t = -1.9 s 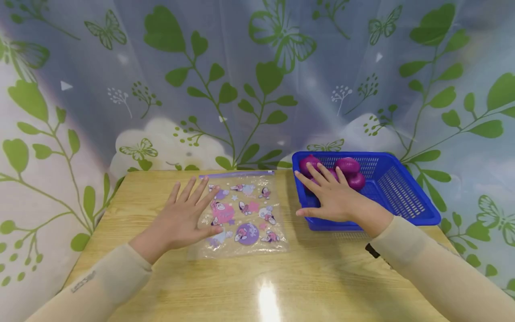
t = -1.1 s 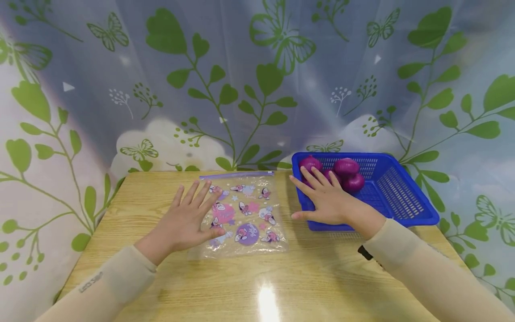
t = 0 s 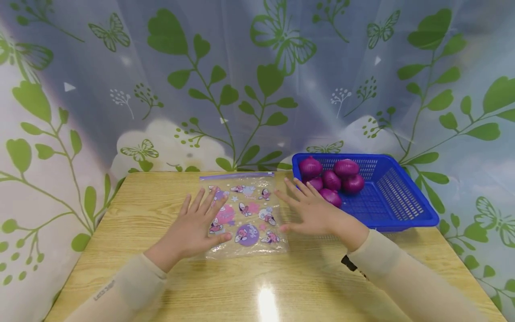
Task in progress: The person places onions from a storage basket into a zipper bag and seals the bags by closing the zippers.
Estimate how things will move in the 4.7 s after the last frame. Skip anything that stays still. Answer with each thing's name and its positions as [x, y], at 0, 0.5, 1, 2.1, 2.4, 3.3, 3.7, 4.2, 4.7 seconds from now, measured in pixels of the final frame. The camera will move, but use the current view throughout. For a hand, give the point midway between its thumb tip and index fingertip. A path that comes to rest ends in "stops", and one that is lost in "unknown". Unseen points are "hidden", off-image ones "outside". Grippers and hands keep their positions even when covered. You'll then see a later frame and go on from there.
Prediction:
right hand: [276, 206] [268, 212] [258, 217] unknown

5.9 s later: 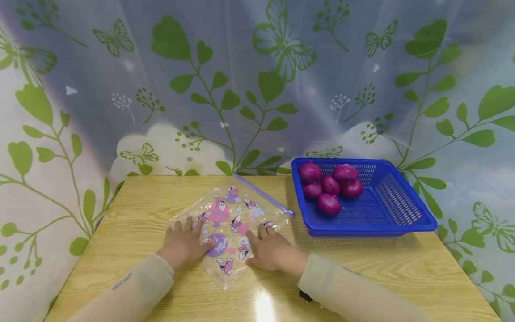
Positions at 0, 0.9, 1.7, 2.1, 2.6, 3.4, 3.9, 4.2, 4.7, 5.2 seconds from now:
left hand: [210, 228] [215, 236] [216, 241] [215, 232] [213, 229] [213, 248] [212, 245] [211, 242] [210, 238] unknown
right hand: [247, 241] [253, 223] [256, 228] [255, 234] [254, 236] [253, 224] [253, 228] [253, 230] stops

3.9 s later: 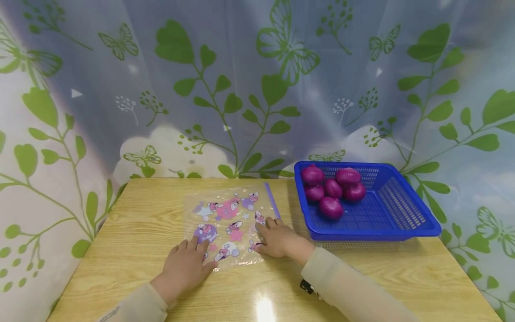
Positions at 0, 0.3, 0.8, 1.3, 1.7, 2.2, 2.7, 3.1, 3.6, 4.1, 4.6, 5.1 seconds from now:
right hand: [255, 231] [255, 233] [256, 236] [257, 236] [256, 236] [256, 234] [261, 229] [263, 226] [266, 220] [269, 213] [269, 216] [266, 218]

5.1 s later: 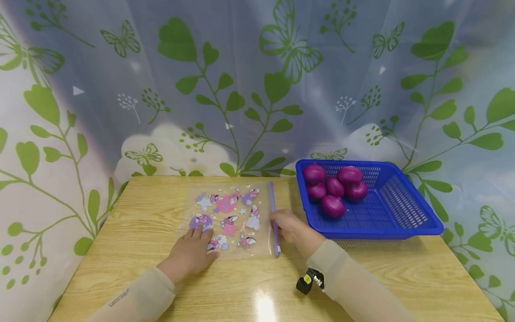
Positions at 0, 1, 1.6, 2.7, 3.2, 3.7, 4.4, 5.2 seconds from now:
left hand: [217, 237] [217, 238] [226, 234] [257, 212] [262, 212] [264, 207] [262, 208] [257, 204]
right hand: [268, 216] [269, 207] [268, 203] [266, 200] [265, 199] [263, 198] [260, 200] [262, 203]

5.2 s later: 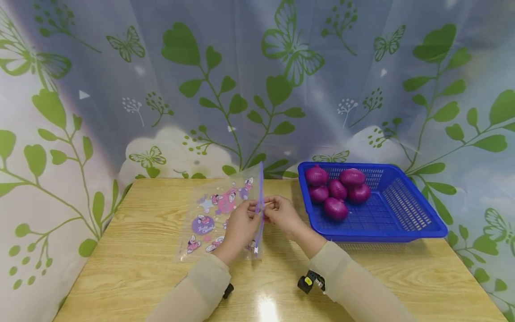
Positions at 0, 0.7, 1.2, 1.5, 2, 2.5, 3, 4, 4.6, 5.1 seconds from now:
clear cartoon-print zipper bag: [226, 216] [225, 216] [226, 214] [229, 213] [240, 211] [244, 210] [247, 208] stops
left hand: [259, 206] [259, 207] [255, 203] [250, 201] [245, 196] [240, 196] [235, 198] [229, 200] [237, 200] [243, 200]
right hand: [264, 205] [267, 200] [266, 199] [269, 198] [275, 192] [283, 191] [289, 192] [294, 193] [291, 193] [289, 194]

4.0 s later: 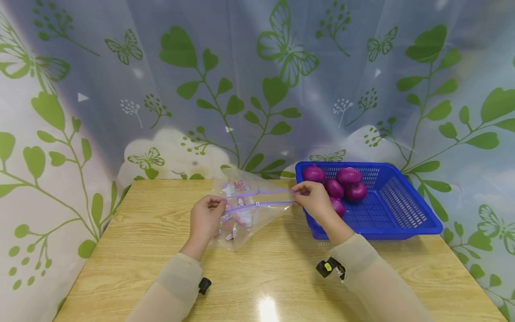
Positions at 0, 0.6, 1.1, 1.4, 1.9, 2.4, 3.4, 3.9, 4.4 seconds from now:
left hand: [227, 200] [235, 200] [241, 200] [244, 200] stops
right hand: [292, 192] [288, 192] [286, 193] [286, 193] [284, 193] [284, 191] [306, 176] [316, 182] [323, 183]

